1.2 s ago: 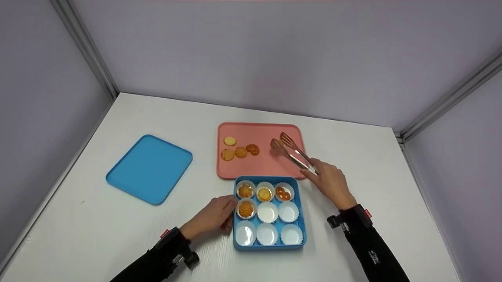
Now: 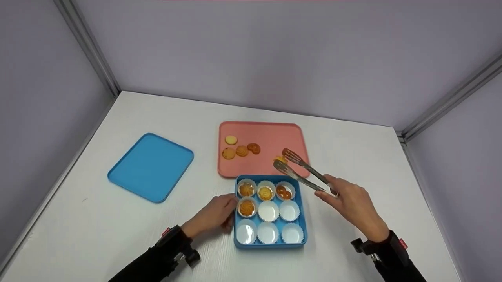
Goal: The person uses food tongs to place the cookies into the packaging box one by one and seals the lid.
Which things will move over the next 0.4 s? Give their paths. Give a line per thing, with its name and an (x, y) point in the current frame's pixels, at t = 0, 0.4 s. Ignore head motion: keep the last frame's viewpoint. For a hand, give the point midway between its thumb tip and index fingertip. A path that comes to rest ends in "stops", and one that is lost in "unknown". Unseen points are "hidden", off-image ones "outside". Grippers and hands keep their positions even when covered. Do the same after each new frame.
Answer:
metal food tongs: (316, 181) (321, 197)
flower-shaped golden cookie: (281, 161) (279, 180)
right hand: (318, 187) (321, 200)

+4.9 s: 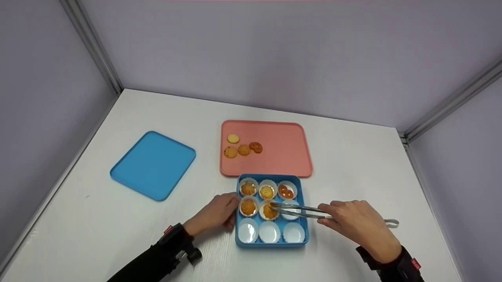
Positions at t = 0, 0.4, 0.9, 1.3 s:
metal food tongs: (325, 214) (322, 211) (317, 182) (309, 165)
right hand: (319, 218) (316, 216) (315, 184) (304, 169)

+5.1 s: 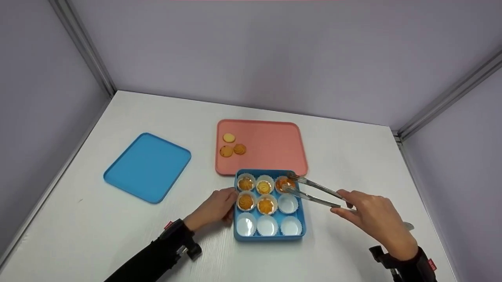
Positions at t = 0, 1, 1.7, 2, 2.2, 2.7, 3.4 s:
metal food tongs: (337, 200) (340, 210) (334, 209) (334, 209) (336, 208) (328, 191) (306, 165)
dark brown glazed cookie: (287, 184) (289, 203) stops
right hand: (334, 205) (333, 214) (327, 212) (327, 212) (329, 212) (321, 194) (303, 165)

